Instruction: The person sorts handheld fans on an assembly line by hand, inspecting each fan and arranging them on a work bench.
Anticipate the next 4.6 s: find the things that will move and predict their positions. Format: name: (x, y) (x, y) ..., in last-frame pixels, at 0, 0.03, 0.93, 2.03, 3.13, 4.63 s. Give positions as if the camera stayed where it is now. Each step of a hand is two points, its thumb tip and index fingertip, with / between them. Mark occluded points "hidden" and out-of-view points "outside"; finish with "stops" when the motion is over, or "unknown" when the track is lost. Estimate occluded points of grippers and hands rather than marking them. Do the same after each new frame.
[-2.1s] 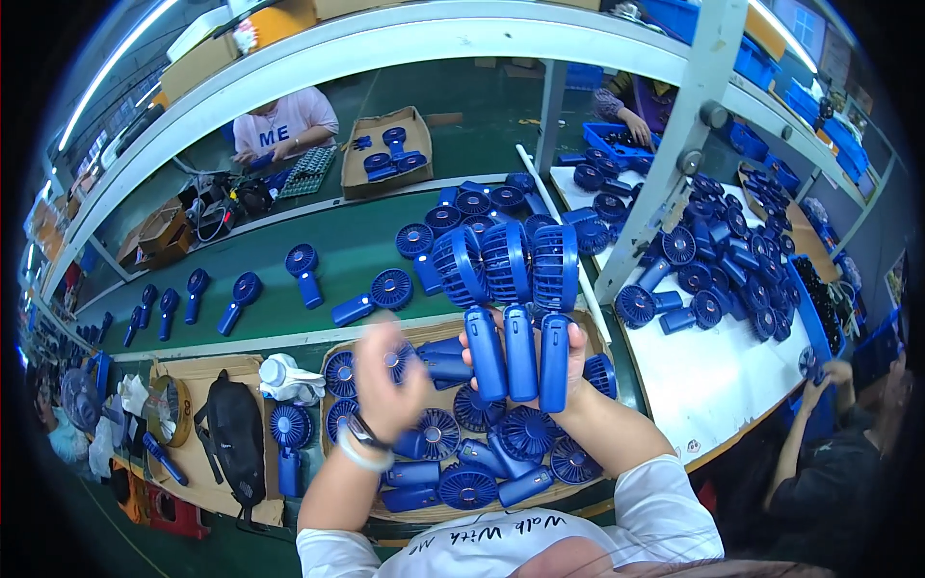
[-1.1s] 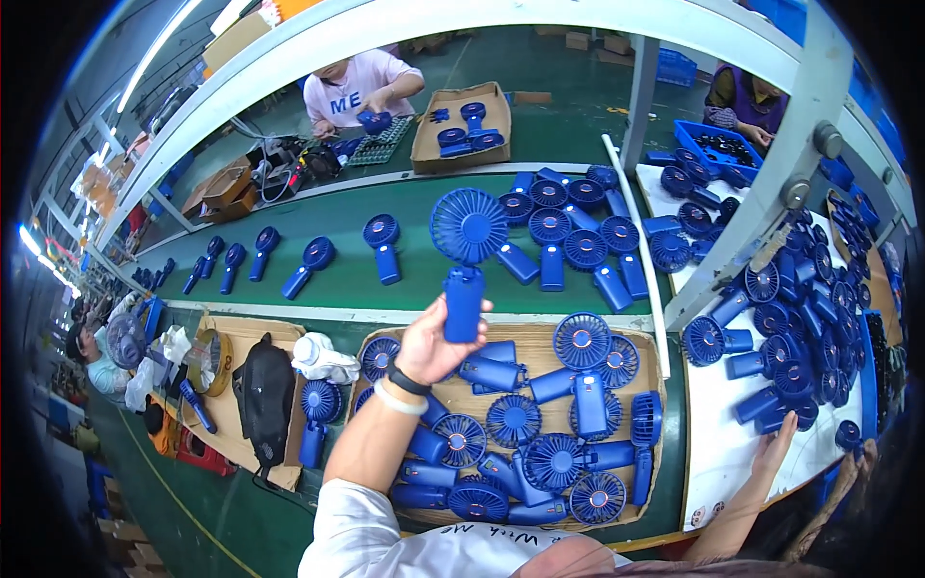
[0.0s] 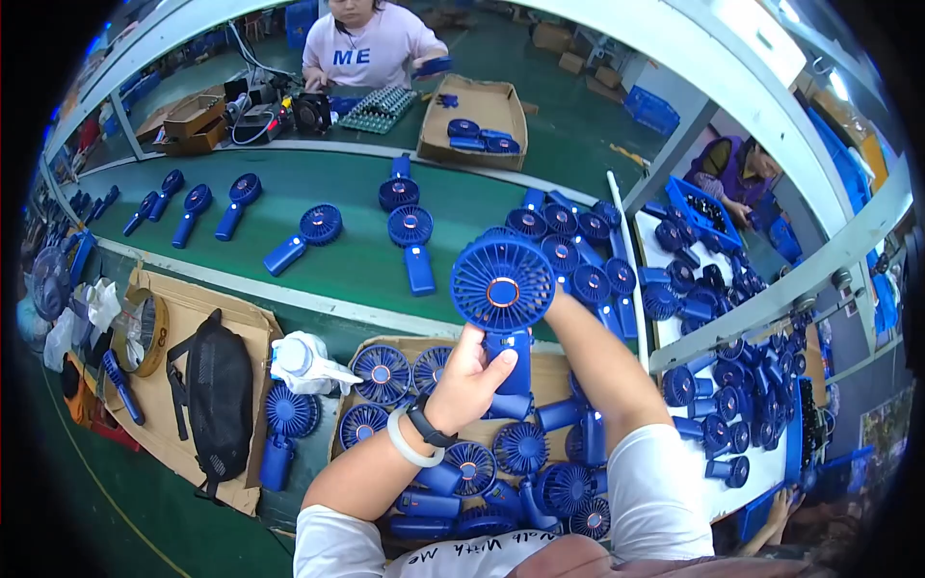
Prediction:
blue handheld fan: (503, 306) (498, 308) (471, 294) (457, 290) (444, 287) (441, 302)
blue handheld fan: hidden hidden (555, 281) (582, 284) (491, 278) (484, 286)
blue handheld fan: (413, 243) (413, 243) (413, 243) hidden hidden (563, 280)
left hand: (508, 354)/(500, 313) (510, 354)/(502, 312) (492, 338)/(475, 309) (503, 352)/(482, 322) (442, 372)/(489, 297) (456, 381)/(485, 302)
right hand: (505, 293)/(518, 264) (506, 293)/(519, 262) (552, 320)/(553, 290) (588, 320)/(566, 293) (490, 277)/(475, 280) (547, 322)/(552, 288)

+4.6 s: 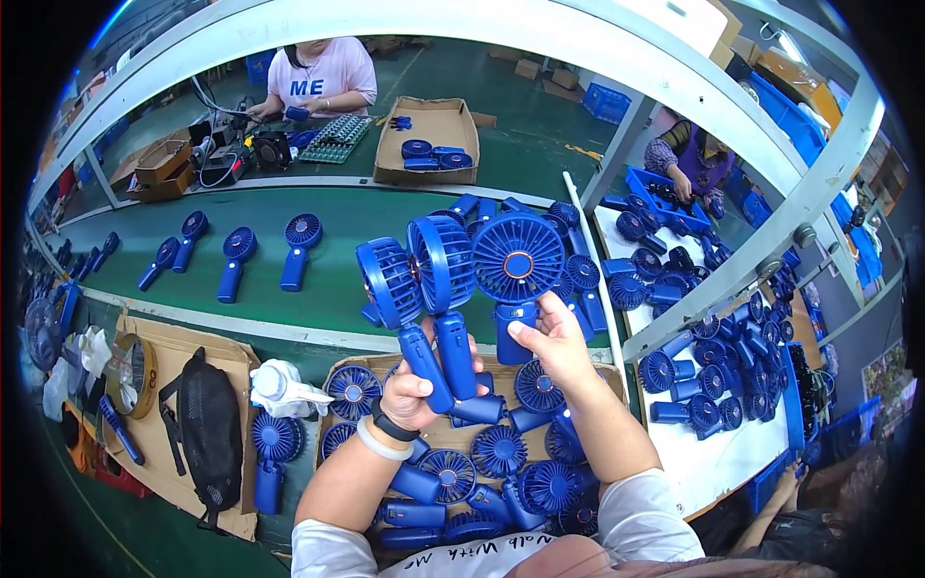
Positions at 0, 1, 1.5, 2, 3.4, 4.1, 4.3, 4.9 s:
blue handheld fan: (402, 315) (475, 285) (581, 363) (744, 426) hidden hidden hidden hidden
blue handheld fan: (445, 296) (507, 305) (615, 371) (747, 424) hidden hidden hidden hidden
blue handheld fan: (517, 282) (541, 326) (658, 385) (755, 423) hidden hidden hidden hidden
blue handheld fan: (373, 311) (373, 311) (454, 276) (499, 267) (457, 296) (442, 286) (440, 286) (459, 302)
blue handheld fan: hidden hidden hidden hidden (527, 256) (536, 291) (535, 287) (491, 291)
left hand: (425, 389)/(449, 312) (508, 418)/(480, 339) (437, 304)/(407, 281) (458, 291)/(484, 296) (474, 338)/(461, 302) (479, 340)/(449, 301) (481, 348)/(462, 321) (499, 369)/(493, 326)
right hand: (511, 325)/(514, 292) (521, 383)/(476, 329) (665, 420)/(587, 377) (745, 411)/(735, 422) (528, 304)/(516, 271) (529, 329)/(528, 303) (530, 329)/(528, 302) (505, 345)/(499, 308)

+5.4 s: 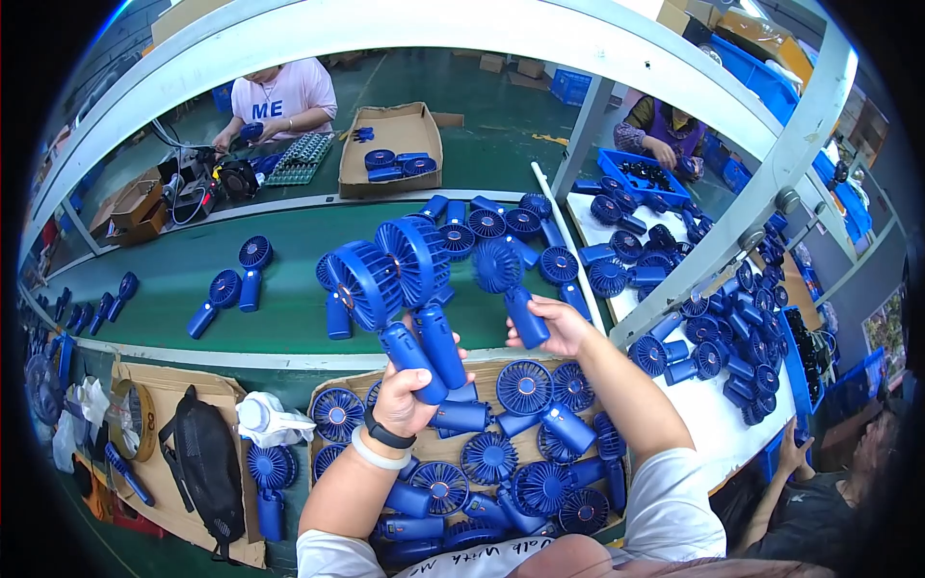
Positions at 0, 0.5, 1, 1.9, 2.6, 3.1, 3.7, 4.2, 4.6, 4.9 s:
blue handheld fan: (383, 312) (385, 313) (396, 316) (399, 319) (619, 390) (729, 391) hidden hidden hidden hidden
blue handheld fan: (423, 290) (431, 291) (443, 297) (440, 311) (648, 397) (732, 399) hidden hidden hidden hidden
blue handheld fan: (509, 286) (511, 291) (519, 287) (490, 301) (678, 408) (732, 406) hidden hidden hidden hidden
blue handheld fan: (335, 293) (335, 293) hidden hidden (409, 277) (450, 269) (458, 298) (443, 291) stops
blue handheld fan: (542, 405) (542, 405) (542, 405) (542, 405) (542, 405) (542, 405) (543, 402) (531, 303) (510, 273) (511, 268)
left hand: (427, 374)/(426, 312) (431, 374)/(434, 312) (442, 381)/(450, 322) (410, 378)/(476, 332) (439, 296)/(404, 302) (456, 293)/(458, 281) (478, 344)/(462, 303) (464, 335)/(443, 294) (461, 335)/(443, 294) (453, 329)/(450, 297)
right hand: (532, 300)/(511, 298) (528, 327)/(508, 309) (516, 334)/(515, 299) (492, 401)/(494, 314) (693, 421)/(620, 397) (721, 403)/(714, 403) (556, 440)/(563, 394) (552, 333)/(517, 315) (539, 300)/(496, 286) (529, 315)/(503, 286)

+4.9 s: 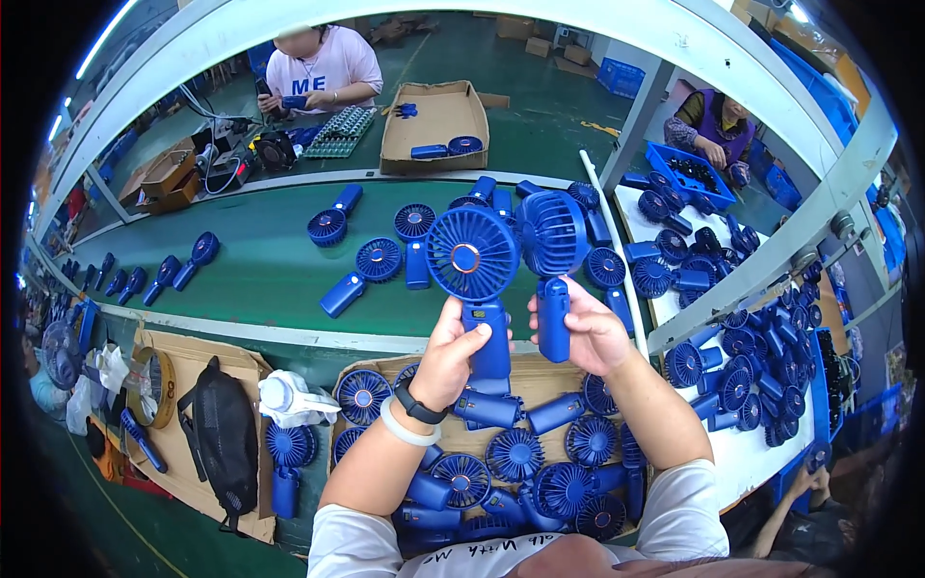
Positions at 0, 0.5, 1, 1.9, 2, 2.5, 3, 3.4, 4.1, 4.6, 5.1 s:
blue handheld fan: (477, 282) (462, 275) (456, 285) (456, 285) (468, 293) (431, 286) (432, 288) (438, 294) (444, 299) (448, 301) (428, 354)
blue handheld fan: (554, 263) (569, 270) (570, 278) (571, 279) (561, 277) (476, 268) (478, 273) (484, 275) (493, 282) (498, 283) (495, 357)
blue handheld fan: hidden hidden hidden hidden hidden (578, 282) (533, 292) (567, 282) (566, 294) (571, 289) (575, 313)
left hand: (488, 323)/(486, 288) (439, 304)/(486, 282) (499, 352)/(484, 309) (479, 332)/(490, 319) (481, 335)/(494, 313) (443, 330)/(482, 284) (441, 334)/(480, 290) (452, 341)/(484, 293) (462, 344)/(491, 297) (467, 347)/(493, 301) (451, 431)/(503, 355)
right hand: (568, 313)/(542, 280) (558, 314)/(554, 289) (555, 326)/(554, 291) (556, 321)/(553, 290) (543, 323)/(541, 289) (560, 342)/(574, 289) (553, 290)/(536, 269) (614, 310)/(556, 300) (561, 335)/(559, 303) (561, 334)/(561, 295) (567, 375)/(537, 325)

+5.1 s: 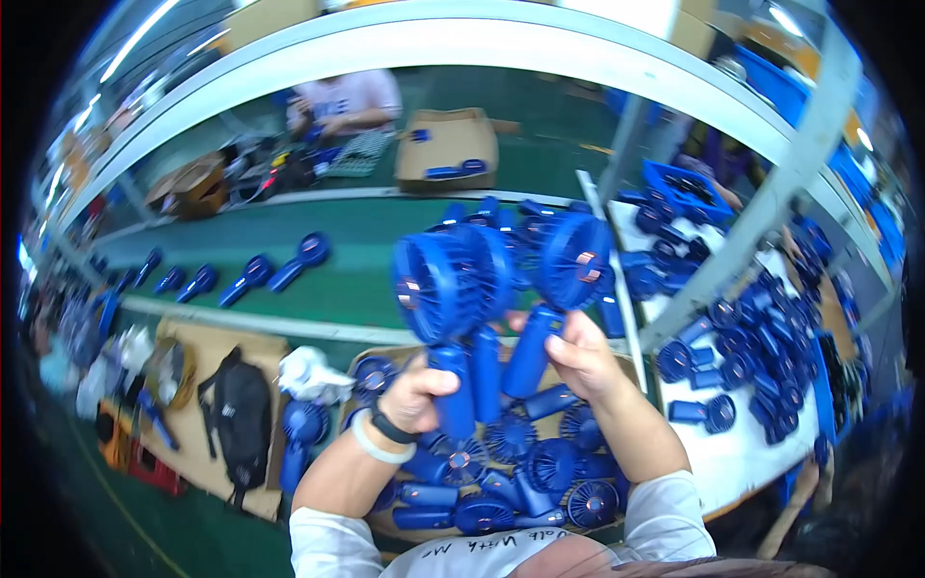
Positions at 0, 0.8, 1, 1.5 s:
blue handheld fan: (438, 318) (152, 419) (175, 434) (142, 450)
blue handheld fan: (487, 306) (167, 402) (191, 423) (151, 438)
blue handheld fan: (561, 293) (169, 392) (198, 415) (156, 430)
blue handheld fan: hidden (492, 310) (504, 310) (558, 284)
left hand: (452, 378)/(500, 327) (166, 419)/(174, 408) (181, 426)/(191, 426) (162, 430)/(159, 421)
right hand: (553, 343)/(530, 306) (497, 272)/(507, 271) (462, 320)/(473, 310) (579, 312)/(572, 298)

